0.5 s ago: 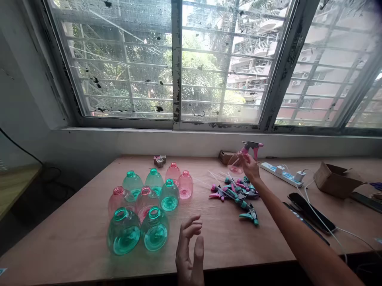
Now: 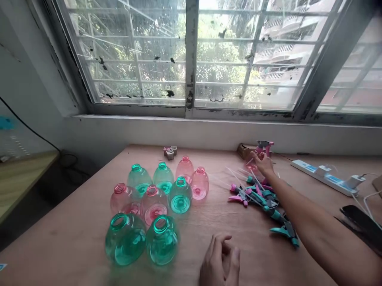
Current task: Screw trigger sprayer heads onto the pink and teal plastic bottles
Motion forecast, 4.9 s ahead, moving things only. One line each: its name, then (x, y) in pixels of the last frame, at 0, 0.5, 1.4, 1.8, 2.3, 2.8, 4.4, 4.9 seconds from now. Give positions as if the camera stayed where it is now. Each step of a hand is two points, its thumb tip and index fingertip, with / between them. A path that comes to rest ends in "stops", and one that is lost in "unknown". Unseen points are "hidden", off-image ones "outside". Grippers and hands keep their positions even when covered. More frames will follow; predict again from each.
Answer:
pink spray bottle with trigger head: (257, 160) (251, 157) (256, 153) stops
teal plastic bottle: (162, 239) (162, 239) (183, 227) (198, 229) (213, 232) (207, 227) (227, 223) (230, 228)
teal and gray trigger sprayer head: (272, 211) (272, 211) (274, 201) (343, 272) (319, 257) (312, 253) (281, 253) (282, 258)
right hand: (254, 153)/(257, 154) (242, 153)/(261, 153) (261, 197)/(270, 189) (326, 254)/(317, 243) (322, 253)/(313, 260) (313, 249)/(302, 248) (266, 245)/(256, 237) (263, 252)/(256, 240)

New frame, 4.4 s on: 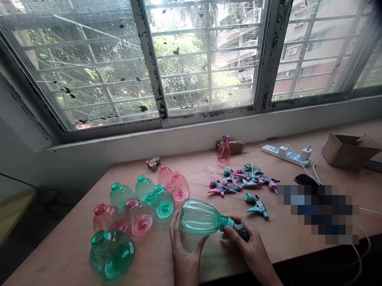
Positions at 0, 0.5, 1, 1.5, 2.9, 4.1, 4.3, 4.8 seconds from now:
right hand: (226, 226)/(224, 222) (225, 232)/(224, 225) (225, 233)/(223, 224) (225, 232)/(222, 222) (227, 227)/(224, 219) (227, 231)/(226, 230) (225, 234)/(224, 229) (224, 234)/(224, 228)

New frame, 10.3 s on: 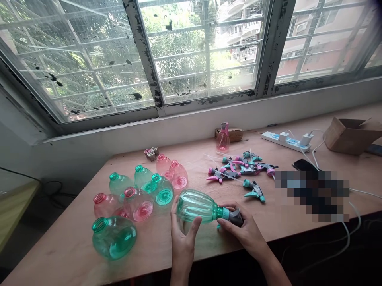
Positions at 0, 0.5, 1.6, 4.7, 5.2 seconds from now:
teal plastic bottle: (198, 207) (197, 208) (198, 210) (208, 144) (208, 144)
teal and gray trigger sprayer head: (233, 217) (232, 218) (233, 217) (209, 129) (209, 129)
pink plastic bottle: (138, 205) (138, 205) (138, 205) (138, 205) (154, 215)
left hand: (197, 214)/(178, 197) (198, 214)/(180, 198) (195, 216)/(181, 206) unknown
right hand: (220, 219)/(219, 209) (218, 220)/(218, 210) (221, 219)/(217, 214) (221, 176)/(220, 168) (246, 199)/(250, 189)

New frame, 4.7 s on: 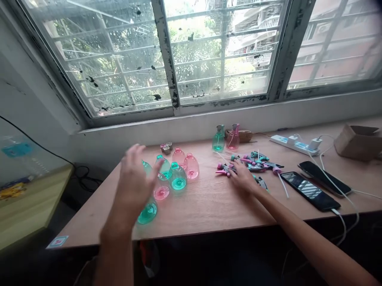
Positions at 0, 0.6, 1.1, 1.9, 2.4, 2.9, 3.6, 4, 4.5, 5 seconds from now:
pink plastic bottle: (161, 189) (172, 195) (202, 203) (197, 201) (194, 198) (194, 198) (187, 197) (205, 200) (213, 198) (209, 200)
pink and gray trigger sprayer head: (223, 170) (223, 170) (221, 170) (248, 192) (247, 194) (247, 195) (245, 198) (243, 199) (246, 199) (241, 201)
right hand: (230, 170)/(229, 163) (252, 191)/(256, 183) (219, 183)/(216, 173) (246, 186)/(250, 178) (247, 186)/(249, 179) (248, 186)/(249, 178) (246, 186)/(246, 178) (241, 187)/(241, 181) (244, 189)/(240, 181) (231, 197)/(229, 191)

